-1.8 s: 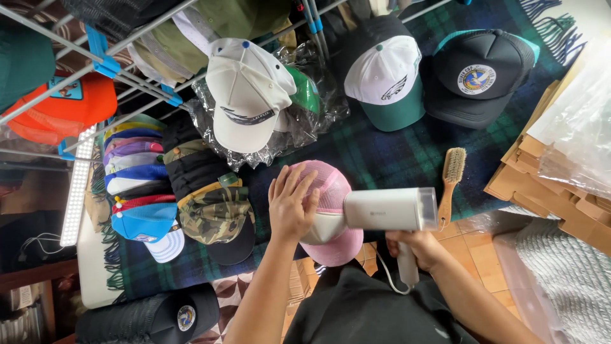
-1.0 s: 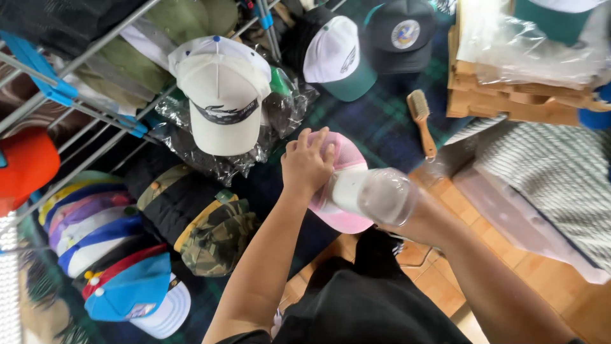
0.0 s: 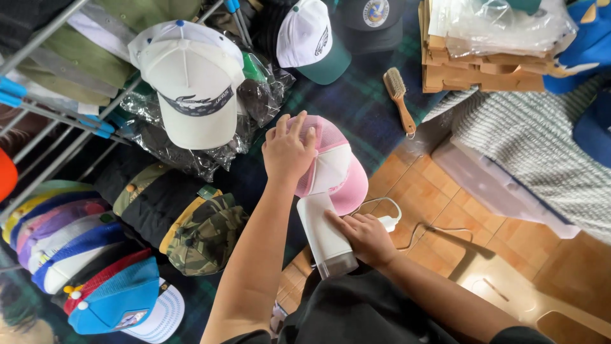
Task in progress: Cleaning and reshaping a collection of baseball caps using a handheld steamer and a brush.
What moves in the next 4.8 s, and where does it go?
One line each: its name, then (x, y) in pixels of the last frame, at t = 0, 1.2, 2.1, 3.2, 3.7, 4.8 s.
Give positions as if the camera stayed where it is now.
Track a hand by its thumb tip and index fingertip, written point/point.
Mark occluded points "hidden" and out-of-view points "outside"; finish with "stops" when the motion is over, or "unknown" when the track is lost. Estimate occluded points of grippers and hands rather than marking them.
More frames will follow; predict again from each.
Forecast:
white handheld steamer: (327, 235) (393, 166) (391, 192) (404, 154) (395, 145) (379, 229)
right hand: (345, 233)/(326, 210) (375, 191)/(372, 190) (377, 219)/(381, 223) (384, 180)/(394, 192) (379, 170)/(386, 176) (370, 244)/(375, 209)

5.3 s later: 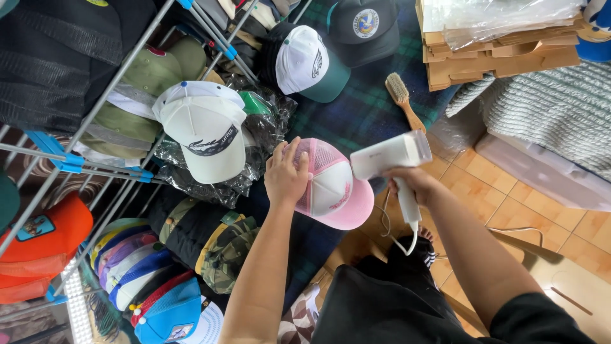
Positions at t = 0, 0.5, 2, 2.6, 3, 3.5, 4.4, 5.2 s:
white handheld steamer: (391, 158) (400, 163) (346, 110) stops
wooden brush: (404, 101) (404, 101) (406, 101) (330, 121) (382, 200) (363, 174) (403, 228) (338, 163)
left hand: (304, 154)/(298, 139) (305, 157)/(299, 141) (302, 158)/(296, 144) (302, 152)/(297, 140) (304, 153)/(298, 139) (302, 155)/(296, 141) (302, 155)/(296, 140) (280, 153)/(292, 143)
right hand: (384, 175)/(389, 180) (395, 175)/(399, 180) (412, 131)/(415, 108) (357, 130)/(348, 130) (402, 212)/(396, 212) (386, 190)/(380, 173) (418, 253)/(419, 240) (360, 190)/(360, 186)

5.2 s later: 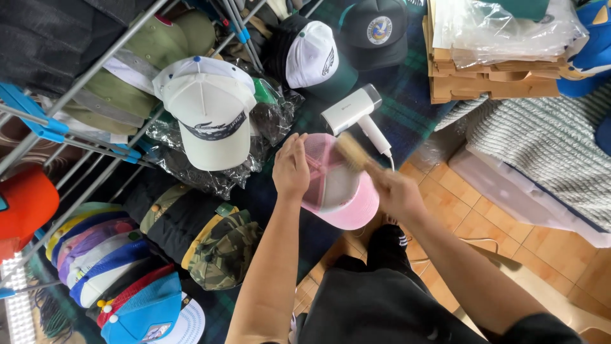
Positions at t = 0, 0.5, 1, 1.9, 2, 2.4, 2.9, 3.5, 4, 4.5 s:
wooden brush: (361, 160) (369, 184) (374, 234) (355, 174) (356, 169) (371, 200) (348, 179) (306, 208) (283, 144) (407, 136)
left hand: (296, 145)/(305, 136) (301, 144)/(306, 137) (302, 143)/(306, 136) (300, 144)/(305, 136) (301, 145)/(304, 136) (302, 145)/(306, 137) (326, 201)/(287, 182) (351, 213)/(318, 213) (350, 213)/(325, 212) (352, 210)/(329, 206)
right hand: (372, 190)/(371, 186) (374, 202)/(372, 190) (385, 249)/(376, 237) (366, 199)/(360, 181) (365, 197)/(360, 181) (375, 219)/(378, 201) (370, 197)/(360, 175) (325, 190)/(316, 206) (291, 128)/(293, 138) (421, 138)/(416, 148)

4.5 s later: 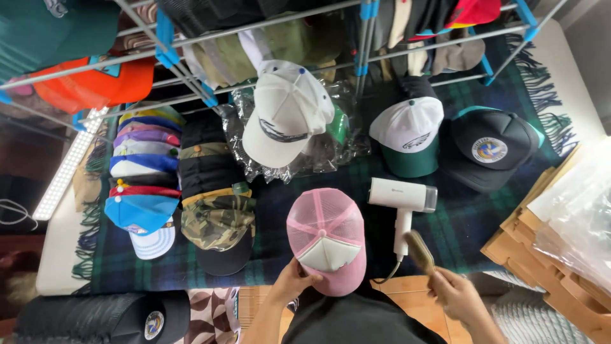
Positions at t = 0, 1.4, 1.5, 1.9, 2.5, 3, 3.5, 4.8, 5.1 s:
pink and white mesh cap: (327, 240) (330, 239) (330, 243) (342, 272) (346, 278) (338, 266) (337, 260) (335, 266) (341, 293)
wooden brush: (424, 260) (439, 236) stops
left hand: (323, 276)/(313, 253) (290, 251)/(276, 217) (289, 252)/(275, 216) (295, 263)/(299, 245) (304, 269)/(305, 265) (300, 247)/(302, 248) (296, 242)/(293, 241) (283, 240)/(288, 236) (281, 261)/(297, 249)
right hand: (434, 273)/(424, 275) (372, 230)/(375, 202) (375, 232)/(376, 204) (396, 244)/(392, 228) (390, 247)/(389, 238) (378, 237)/(374, 235) (377, 232)/(374, 239) (373, 228)/(372, 225) (376, 248)/(361, 256)

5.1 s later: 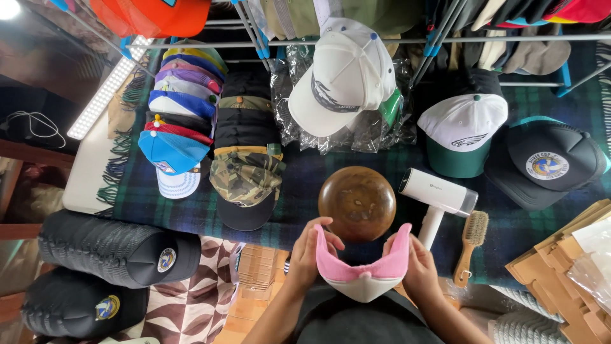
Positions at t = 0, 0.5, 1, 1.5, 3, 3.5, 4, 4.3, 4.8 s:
pink and white mesh cap: (363, 271) (374, 228) (329, 227) (215, 198) (168, 169) (166, 166) (170, 166) stops
left hand: (311, 227)/(328, 219) (321, 187)/(346, 204) (268, 193)/(293, 200) (165, 228)/(184, 212) (153, 196)/(153, 197) (152, 193)/(153, 194) (156, 192)/(158, 194) stops
right hand: (406, 237)/(388, 240) (403, 222)/(399, 208) (365, 204)/(354, 196) (242, 186)/(238, 181) (167, 125)/(176, 124) (181, 113)/(184, 112) (182, 113)/(184, 112) (182, 102)/(186, 102) (185, 110)/(190, 108)

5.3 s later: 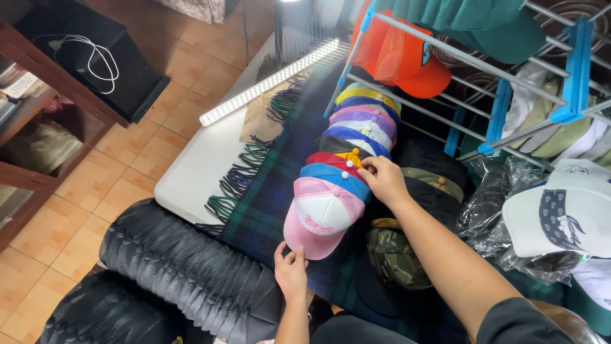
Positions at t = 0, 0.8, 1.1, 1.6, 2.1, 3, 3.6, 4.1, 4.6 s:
black mesh cap with round badge: hidden outside outside outside outside outside outside (496, 342) outside
left hand: (301, 246)/(285, 242) (376, 265)/(374, 255) (503, 320)/(499, 307) outside outside outside (569, 315)/(561, 308) (574, 321)/(548, 315) (562, 314)/(536, 309)
right hand: (359, 170)/(361, 167) (413, 287)/(406, 281) outside outside outside outside outside outside outside

